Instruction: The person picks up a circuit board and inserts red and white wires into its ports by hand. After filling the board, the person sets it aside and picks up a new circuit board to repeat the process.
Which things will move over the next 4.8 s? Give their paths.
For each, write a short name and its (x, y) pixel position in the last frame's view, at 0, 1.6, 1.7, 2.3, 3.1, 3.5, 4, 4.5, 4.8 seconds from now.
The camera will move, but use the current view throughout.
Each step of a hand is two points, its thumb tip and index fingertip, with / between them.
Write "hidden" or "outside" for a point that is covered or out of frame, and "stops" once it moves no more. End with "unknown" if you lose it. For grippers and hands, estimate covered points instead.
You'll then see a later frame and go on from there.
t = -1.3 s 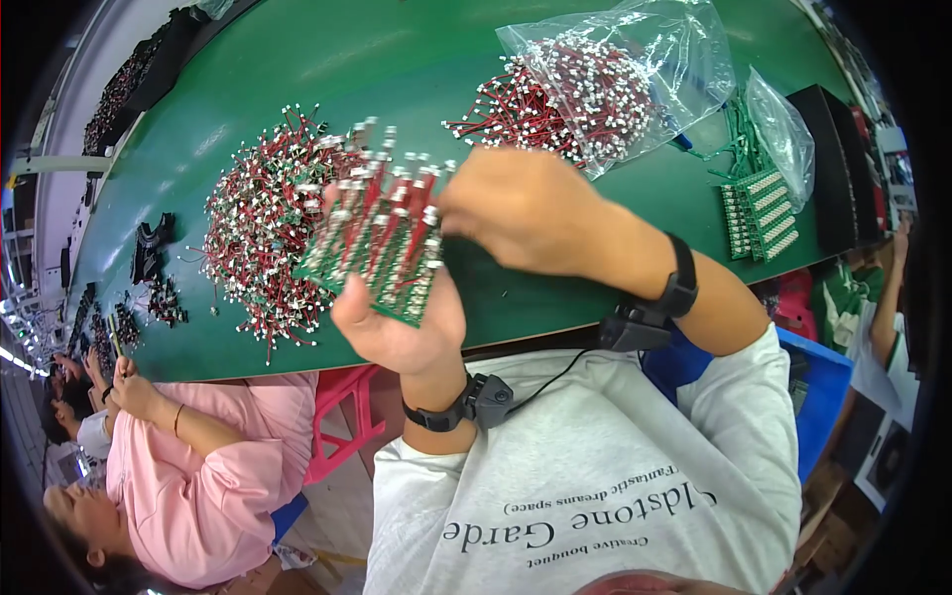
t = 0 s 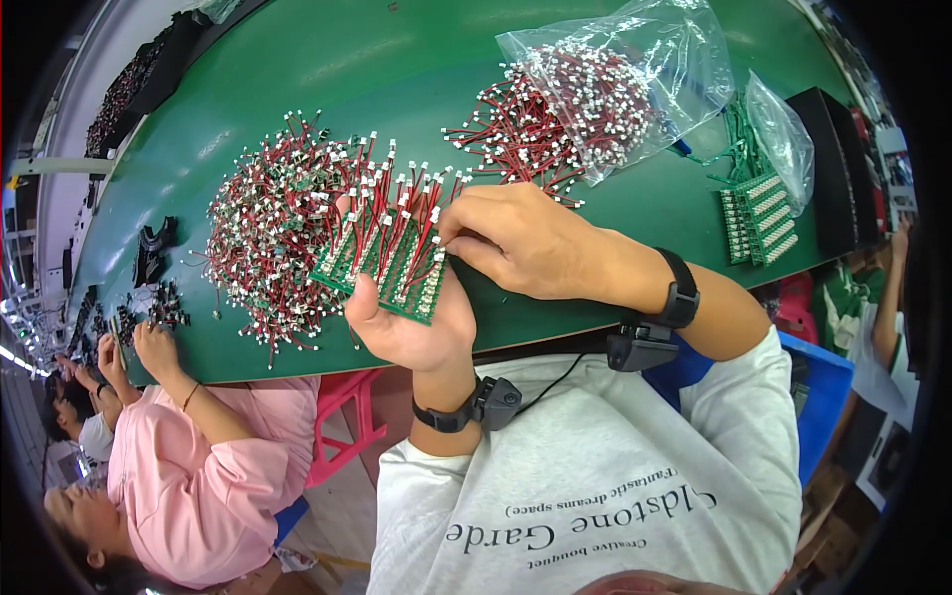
green circuit board with red wires: (382, 263) (377, 266) (374, 266) (350, 269) (365, 259) (380, 258) (401, 252) stops
red wire with white connectors: hidden hidden hidden (473, 195) (457, 233) (448, 255) (473, 280) (454, 273) (461, 272)
left hand: (354, 279)/(352, 196) (331, 288)/(351, 177) (324, 288)/(351, 178) (300, 295)/(331, 200) (331, 278)/(343, 195) (354, 287)/(346, 193) (391, 277)/(374, 183) (377, 279)/(375, 183) (387, 274)/(372, 183)
right hand: (457, 249)/(453, 233) (488, 168)/(495, 143) (494, 164)/(500, 141) (490, 172)/(491, 162) (464, 233)/(458, 224) (462, 251)/(460, 239) (471, 273)/(470, 251) (474, 257)/(473, 237) (475, 269)/(469, 247)

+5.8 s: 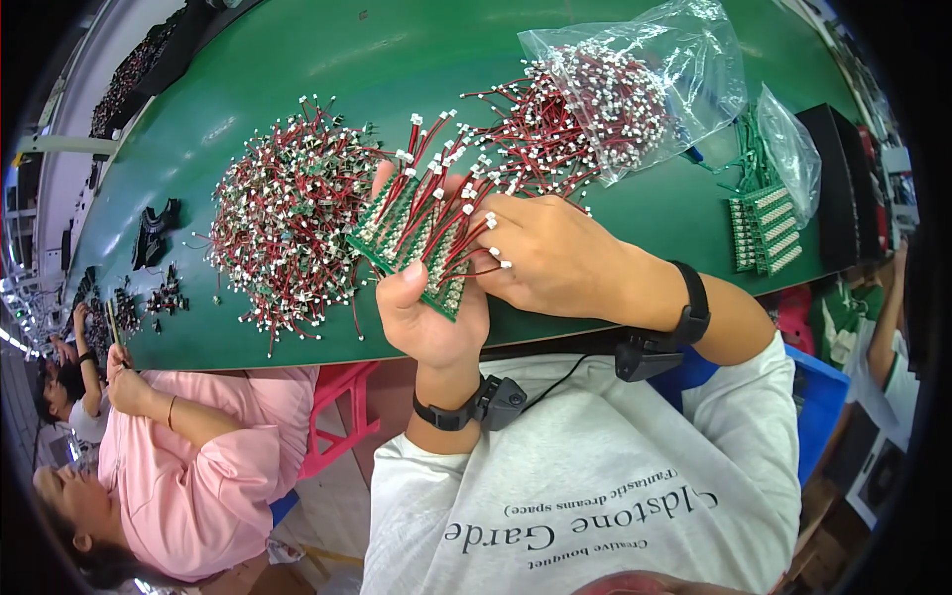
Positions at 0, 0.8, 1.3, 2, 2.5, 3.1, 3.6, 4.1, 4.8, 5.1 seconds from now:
green circuit board with red wires: (412, 245) (405, 249) (358, 263) (363, 256) (396, 248) (426, 240) (422, 241) (344, 264) (367, 254) (395, 248)
red wire with white connectors: hidden hidden hidden (502, 203) (458, 254) (494, 263) (490, 254) (414, 228) (445, 218) hidden
left hand: (403, 270)/(387, 170) (389, 276)/(385, 174) (326, 282)/(327, 201) (333, 274)/(339, 189) (380, 276)/(367, 181) (428, 266)/(385, 171) (423, 273)/(392, 175) (324, 283)/(300, 196) (347, 272)/(331, 187) (384, 279)/(355, 180)
right hand: (481, 269)/(486, 248) (485, 245)/(469, 236) (520, 211)/(505, 194) (504, 205)/(501, 199) (478, 256)/(467, 240) (487, 260)/(478, 243) (490, 254)/(473, 238) (540, 270)/(525, 257) (477, 261)/(465, 247) (477, 259)/(469, 240)

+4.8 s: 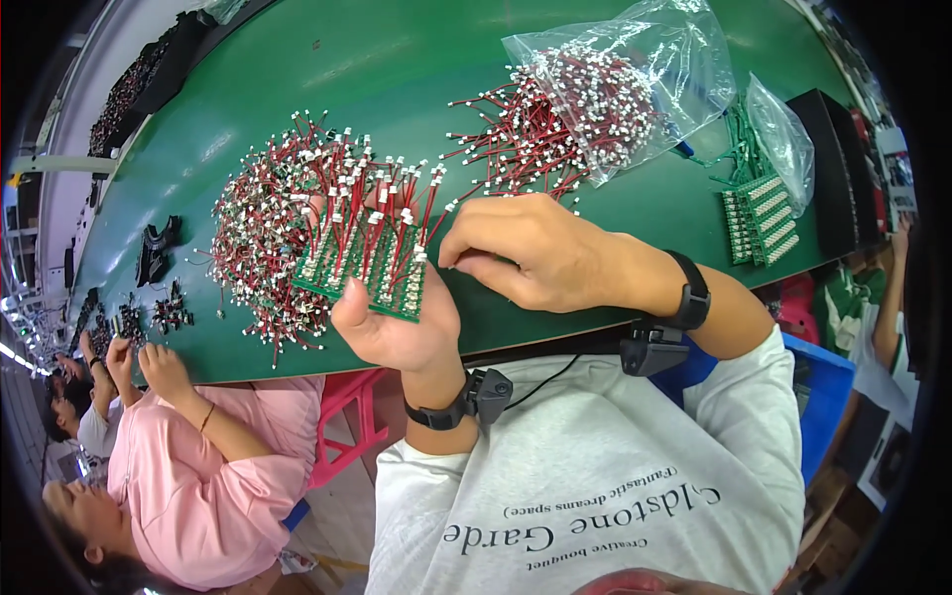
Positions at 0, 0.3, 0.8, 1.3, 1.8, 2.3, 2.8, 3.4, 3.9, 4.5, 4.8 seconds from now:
green circuit board with red wires: (361, 265) (388, 258) (405, 255) (422, 248) (395, 262) (347, 277) (357, 269) (379, 266) (401, 260) (415, 256) (351, 275)
red wire with white connectors: hidden (447, 266) (473, 265) (471, 271) (446, 259) (420, 245) (431, 242) hidden hidden hidden hidden
red wire with white connectors: hidden hidden hidden hidden hidden hidden (469, 193) (446, 267) (462, 262) (476, 290) hidden
left hand: (342, 283)/(325, 201) (377, 289)/(347, 194) (407, 285)/(362, 195) (431, 280)/(373, 189) (388, 292)/(350, 199) (334, 301)/(303, 215) (338, 291)/(316, 210) (361, 291)/(343, 203) (400, 291)/(361, 197) (426, 290)/(377, 191) (352, 300)/(305, 215)
right hand: (469, 266)/(457, 254) (470, 265)/(461, 247) (471, 267)/(453, 252) (478, 278)/(481, 263) (475, 248)/(460, 234) (508, 222)/(503, 206) (485, 186)/(477, 178) (471, 272)/(464, 259) (472, 286)/(467, 266) (487, 279)/(468, 267) (476, 214)/(467, 188)

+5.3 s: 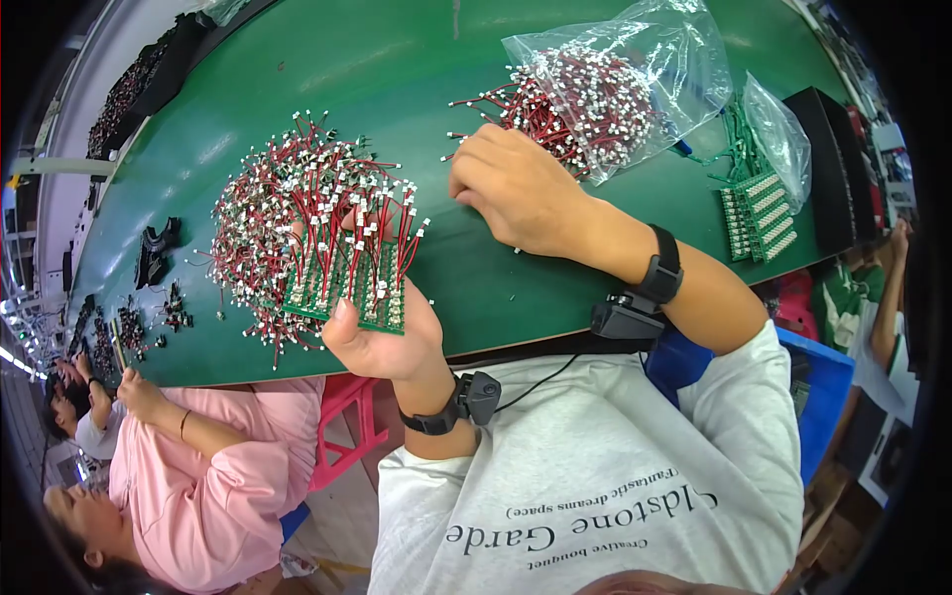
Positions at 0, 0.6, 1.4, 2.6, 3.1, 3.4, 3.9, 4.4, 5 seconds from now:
green circuit board with red wires: (347, 280) (368, 272) (401, 264) (358, 272) (352, 279) (380, 273) (416, 262) (420, 256) (352, 280)
red wire with white connectors: hidden hidden hidden hidden hidden hidden (486, 282) (479, 294) (419, 273)
left hand: (343, 304)/(305, 225) (358, 293)/(329, 214) (397, 289)/(376, 201) (354, 301)/(312, 213) (350, 304)/(312, 224) (369, 304)/(333, 214) (435, 290)/(351, 205) (427, 286)/(364, 201) (342, 309)/(304, 232)
right hand: (471, 194)/(469, 188) (483, 217)/(471, 209) (476, 279)/(465, 264) (500, 182)/(493, 168) (491, 199)/(489, 186) (481, 288)/(467, 279) (489, 300)/(495, 284) (485, 292)/(473, 280) (514, 237)/(510, 225)

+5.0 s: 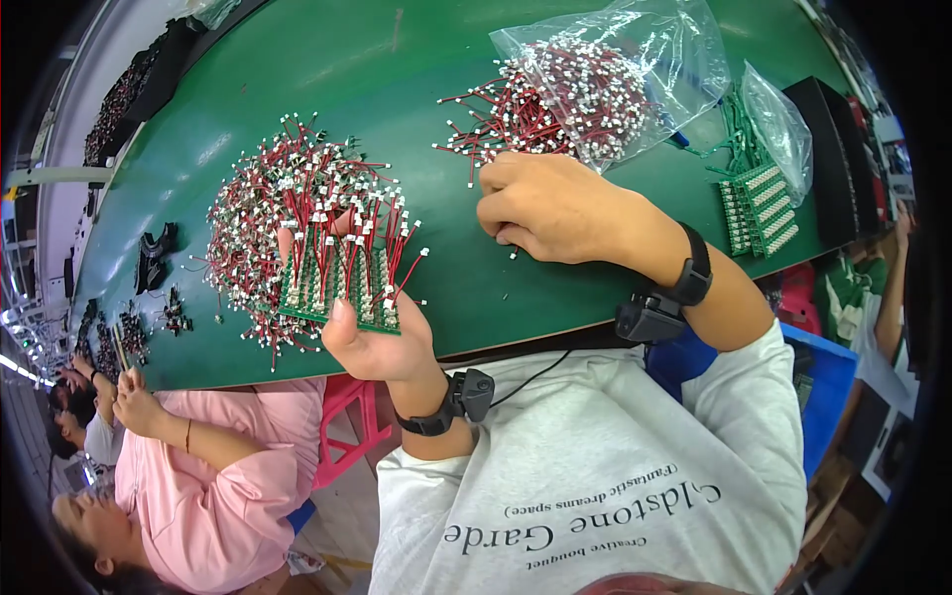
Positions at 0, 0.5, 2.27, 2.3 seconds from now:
green circuit board with red wires: (341, 284) (345, 280) (393, 260) (394, 259)
left hand: (331, 313)/(293, 237) (338, 304)/(306, 226) (401, 276)/(339, 203) (406, 276)/(341, 203)
right hand: (506, 235)/(502, 222) (472, 218)/(458, 210) (470, 300)/(462, 287) (469, 299)/(461, 287)

